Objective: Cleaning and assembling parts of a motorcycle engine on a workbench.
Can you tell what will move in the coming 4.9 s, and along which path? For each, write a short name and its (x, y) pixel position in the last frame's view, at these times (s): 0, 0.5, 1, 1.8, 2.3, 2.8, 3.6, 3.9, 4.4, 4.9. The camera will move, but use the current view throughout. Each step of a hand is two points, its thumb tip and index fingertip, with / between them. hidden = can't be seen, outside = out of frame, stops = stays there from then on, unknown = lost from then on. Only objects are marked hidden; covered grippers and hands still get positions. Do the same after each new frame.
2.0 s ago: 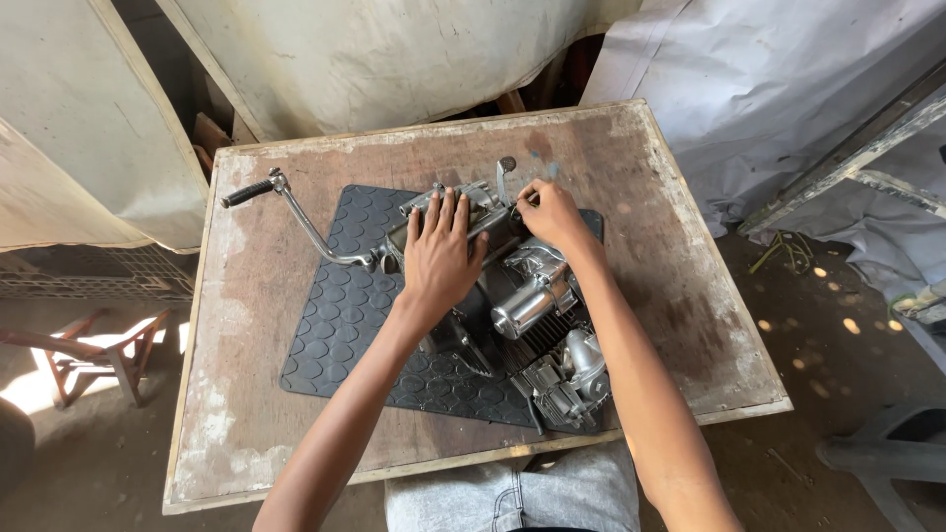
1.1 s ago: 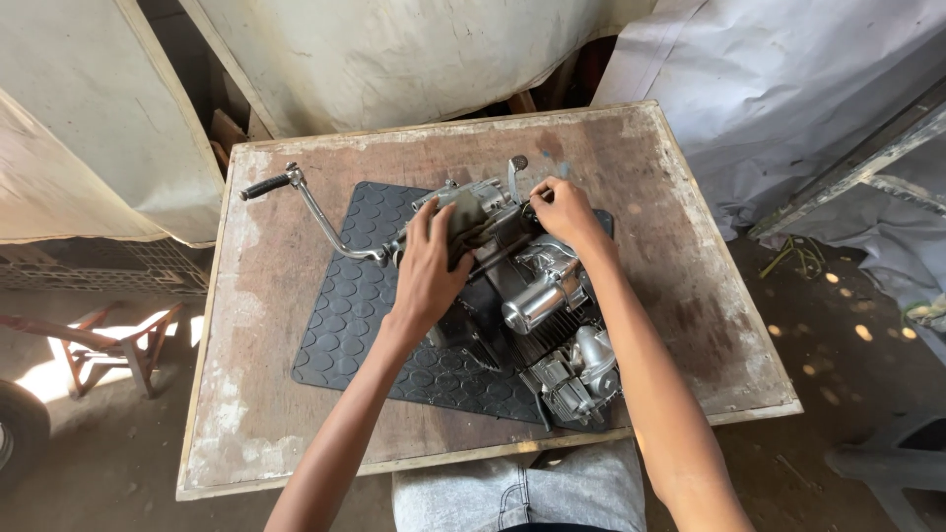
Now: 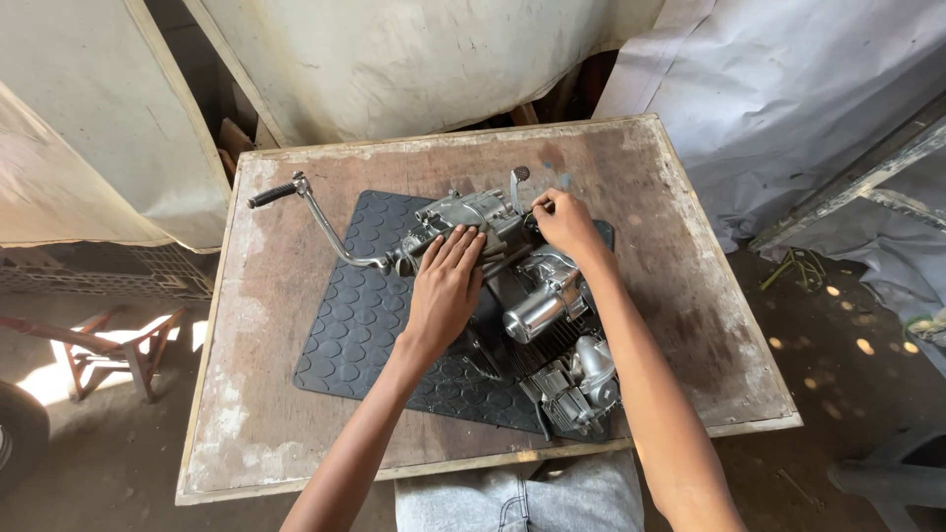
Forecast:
dark olive cleaning cloth: (457, 241) (503, 246) (509, 237) (508, 243) (481, 256) (482, 255) (447, 237) (444, 249) (448, 277) (452, 276)
left hand: (477, 268)/(483, 234) (496, 278)/(528, 248) (510, 274)/(528, 235) (528, 286)/(530, 241) (495, 317)/(512, 258) (500, 317)/(514, 256) (499, 284)/(463, 220) (474, 268)/(478, 235) (479, 295)/(482, 263) (483, 299)/(487, 272)

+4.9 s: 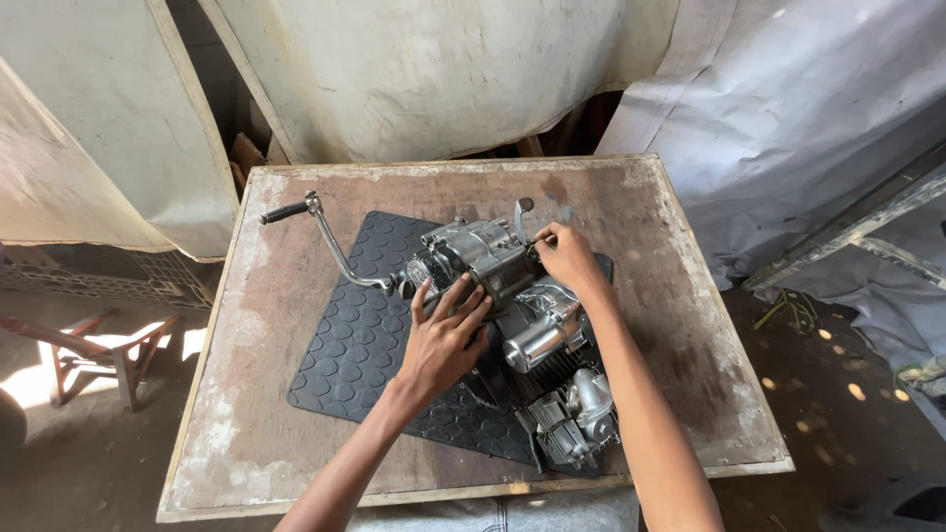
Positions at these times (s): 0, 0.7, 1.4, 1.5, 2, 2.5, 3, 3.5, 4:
dark olive cleaning cloth: (457, 301) (475, 296) (476, 295) (477, 295) (476, 305) (472, 310) stops
left hand: (486, 326)/(491, 299) (490, 331)/(502, 292) (497, 336)/(501, 281) (495, 347)/(503, 285) (510, 281)/(496, 223) (498, 272)/(480, 220) (497, 276)/(481, 221) (502, 281)/(479, 221) (506, 296)/(480, 221)

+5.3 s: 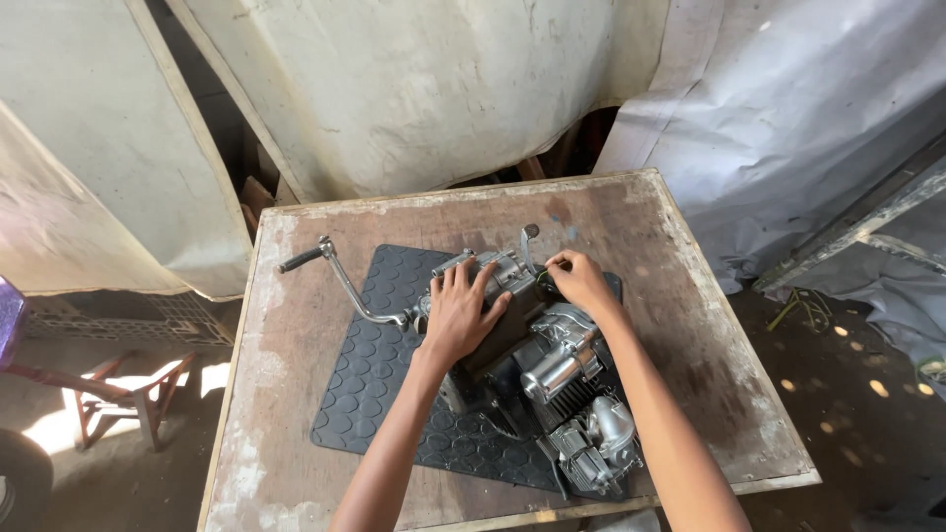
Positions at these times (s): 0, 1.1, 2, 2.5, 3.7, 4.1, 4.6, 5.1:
dark olive cleaning cloth: (494, 340) (500, 335) (499, 352) (498, 349) (496, 357) (501, 343) (478, 288) (481, 301)
left hand: (508, 297)/(492, 263) (506, 300)/(496, 268) (514, 320)/(495, 270) (516, 320)/(496, 270) (516, 321)/(494, 273) (505, 298)/(508, 296) (526, 284)/(484, 258) (554, 319)/(503, 273)

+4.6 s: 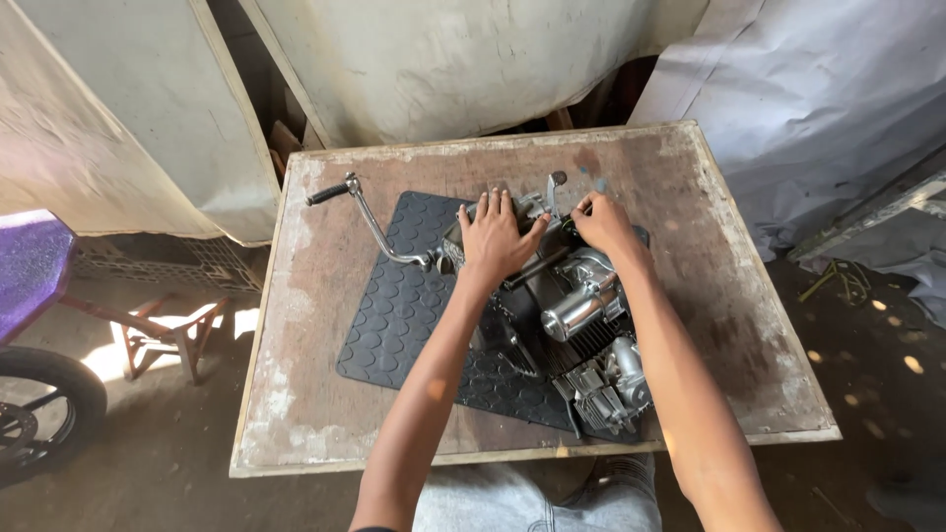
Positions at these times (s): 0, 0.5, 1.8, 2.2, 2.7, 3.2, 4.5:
dark olive cleaning cloth: (498, 222) (501, 233) (487, 213) (510, 201) (521, 198) (516, 217) (495, 239)
left hand: (546, 217)/(505, 193) (571, 251)/(524, 207) (565, 229)/(524, 194) (566, 227)/(525, 189) (565, 231)/(526, 182) (556, 245)/(528, 190) (542, 252)/(515, 207)

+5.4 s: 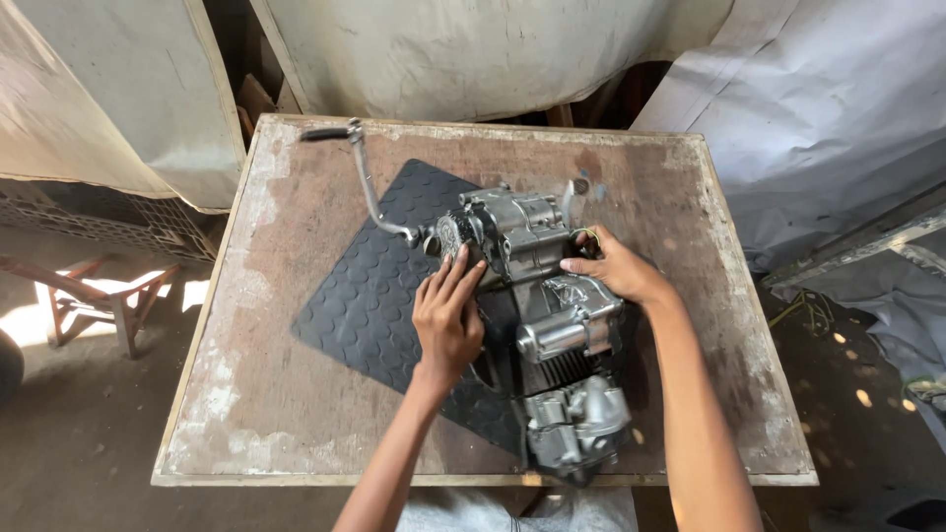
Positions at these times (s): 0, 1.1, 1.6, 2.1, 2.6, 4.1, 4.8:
silver motorcycle engine: (535, 307) (512, 306) (503, 291) (506, 291) (507, 295) (492, 288) (492, 288)
black textured rubber mat: (393, 296) (415, 268) (460, 262) (511, 289) (512, 295) (509, 307) (509, 307)
dark olive cleaning cloth: (476, 281) (489, 257) (496, 251) (490, 217) (487, 207) (604, 260) (549, 246)
left hand: (468, 289)/(486, 261) (481, 258)/(495, 240) (480, 244)/(486, 242) (458, 219)/(464, 198) (470, 207)/(473, 185) (606, 239)/(605, 201) (477, 226)/(473, 219)
right hand: (561, 269)/(574, 245) (607, 252)/(607, 261) (620, 275)/(621, 287) (612, 325)/(627, 321) (600, 344)/(610, 334) (632, 283)/(626, 251) (511, 257)/(537, 211)

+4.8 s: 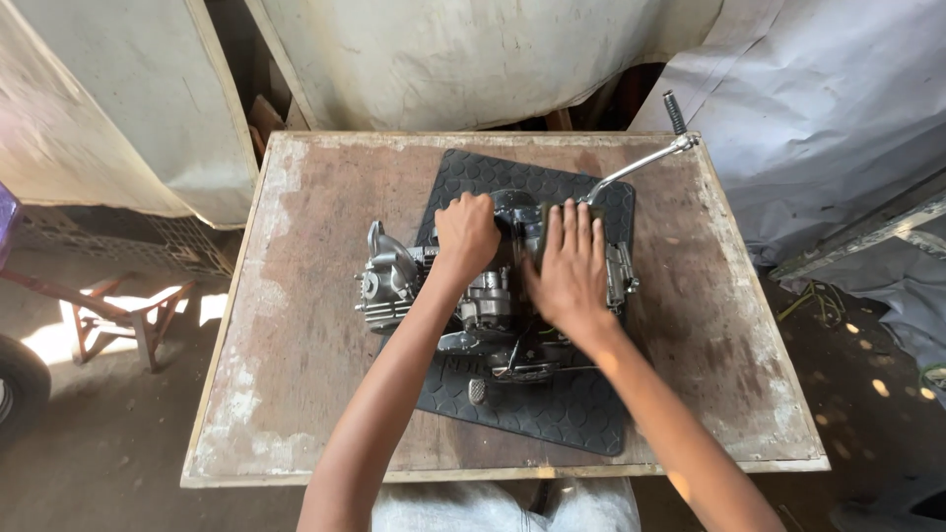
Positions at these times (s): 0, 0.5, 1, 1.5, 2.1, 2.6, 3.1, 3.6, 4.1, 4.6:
dark olive cleaning cloth: (550, 244) (571, 230) (583, 278) (571, 217) (562, 221) (564, 225) (571, 223) (549, 219) (573, 264) (560, 213)
left hand: (482, 228)/(477, 222) (480, 224)/(479, 223) (490, 230)/(484, 227) (489, 223)/(482, 228) (487, 216)/(480, 231) (478, 214)/(473, 228) (472, 211)/(471, 224) (468, 215)/(467, 225) (467, 211)/(470, 227) (458, 201)/(468, 219)
right hand: (515, 254)/(538, 211) (541, 248)/(562, 203) (539, 305)/(562, 256) (530, 206)/(550, 207) (542, 209)/(545, 210) (531, 248)/(540, 221) (539, 244)/(552, 224) (523, 218)/(532, 203) (543, 299)/(558, 255) (515, 204)/(531, 201)

